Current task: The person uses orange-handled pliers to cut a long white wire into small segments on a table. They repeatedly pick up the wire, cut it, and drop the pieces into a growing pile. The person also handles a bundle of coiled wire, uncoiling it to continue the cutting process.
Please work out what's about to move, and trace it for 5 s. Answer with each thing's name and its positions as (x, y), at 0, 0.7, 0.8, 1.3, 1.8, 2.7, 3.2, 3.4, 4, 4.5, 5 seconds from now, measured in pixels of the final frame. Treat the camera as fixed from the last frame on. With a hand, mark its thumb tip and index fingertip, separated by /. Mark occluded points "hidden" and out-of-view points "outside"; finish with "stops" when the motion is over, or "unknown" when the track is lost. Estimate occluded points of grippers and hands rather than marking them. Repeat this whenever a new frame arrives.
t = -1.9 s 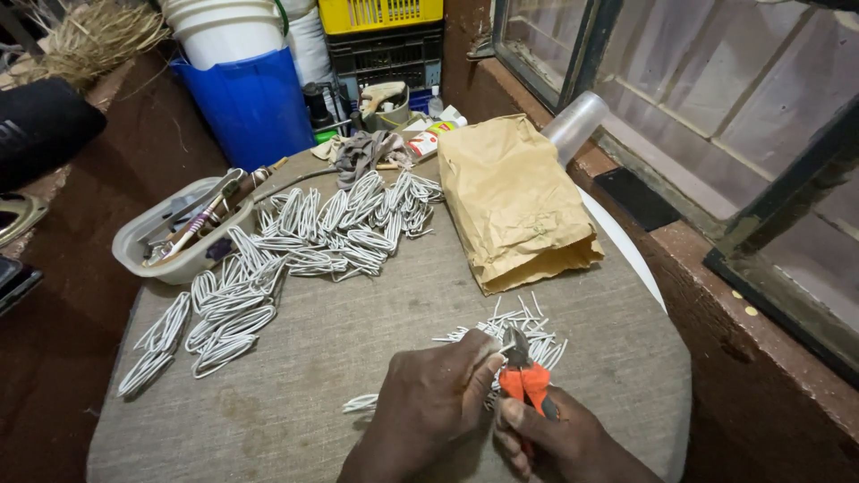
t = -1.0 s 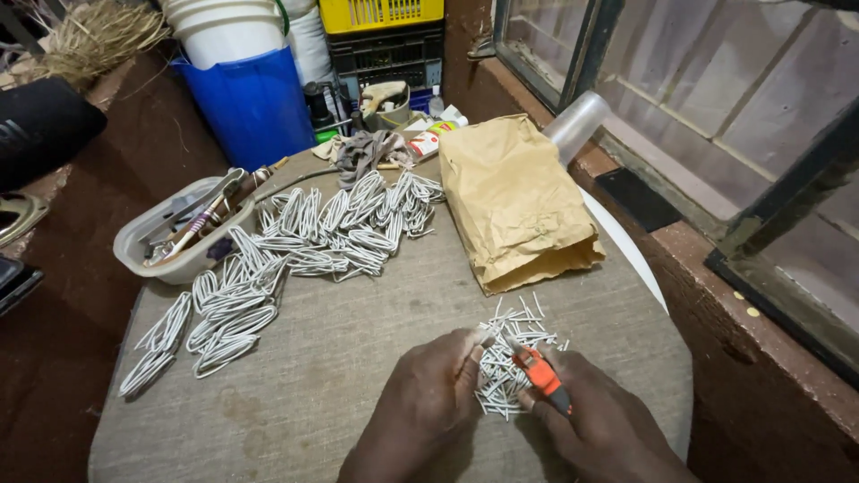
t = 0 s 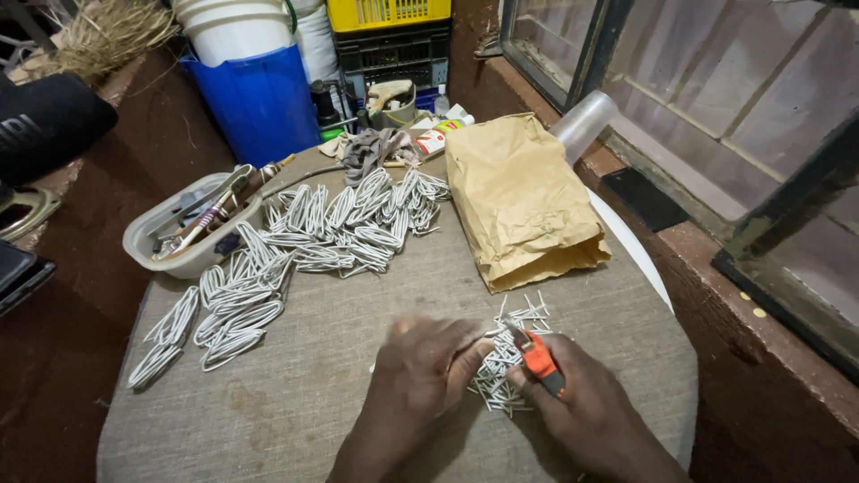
orange-handled pliers: (537, 357) (523, 344) (527, 341) (535, 340) (544, 337) (553, 297) (553, 308) (547, 311) (544, 319) (551, 325) (556, 328)
coiled white wire bundle: (468, 339) (451, 327) (450, 327) (469, 326) (454, 319) (512, 296) (528, 322) (515, 331) (525, 332) (526, 332) (497, 326)
left hand: (486, 347)/(482, 330) (455, 332)/(480, 326) (453, 337)/(480, 337) (477, 338)/(486, 358) (473, 326)/(474, 336) (513, 301)/(532, 309) (531, 323)/(554, 329) (523, 319)/(543, 329) (533, 328)/(539, 347) (531, 336)/(531, 345) (512, 327)/(527, 316)
right hand: (510, 373)/(520, 356) (502, 373)/(490, 379) (509, 369)/(499, 355) (554, 378)/(560, 317) (551, 372)/(575, 284) (561, 323)/(541, 271) (544, 326)/(531, 298) (554, 333)/(539, 273) (553, 333)/(545, 305) (535, 342)/(557, 351) (566, 343)/(553, 334)

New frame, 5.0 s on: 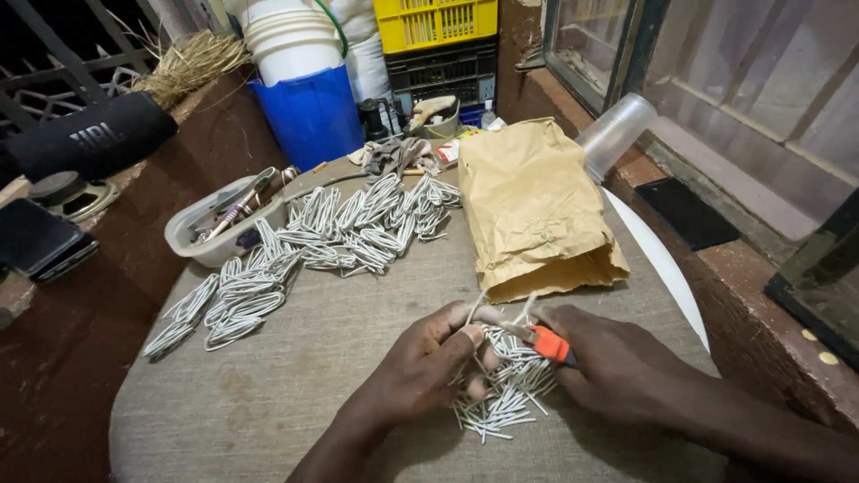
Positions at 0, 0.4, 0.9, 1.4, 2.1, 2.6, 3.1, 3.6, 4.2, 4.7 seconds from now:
orange-handled pliers: (548, 343) (552, 344) (552, 335) (548, 341) (548, 341) (546, 348) (551, 371) (539, 369) (523, 438) (506, 470)
coiled white wire bundle: (468, 330) (481, 333) (469, 329) (486, 340) (485, 338) (485, 342) (445, 314) (451, 323) (451, 322) (476, 339)
left hand: (482, 332)/(506, 324) (484, 339)/(503, 292) (494, 338)/(493, 303) (513, 350)/(501, 316) (513, 347)/(500, 315) (516, 345)/(498, 316) (472, 317)/(455, 299) (478, 322)/(464, 299) (461, 308)/(464, 282) (490, 334)/(503, 309)
right hand: (555, 361)/(545, 350) (549, 363)/(555, 365) (545, 353)/(559, 346) (539, 356)/(549, 353) (521, 366)/(525, 354) (516, 366)/(541, 390) (534, 404)/(539, 433) (534, 398)/(567, 396) (537, 466)/(531, 446) (515, 382)/(512, 371)

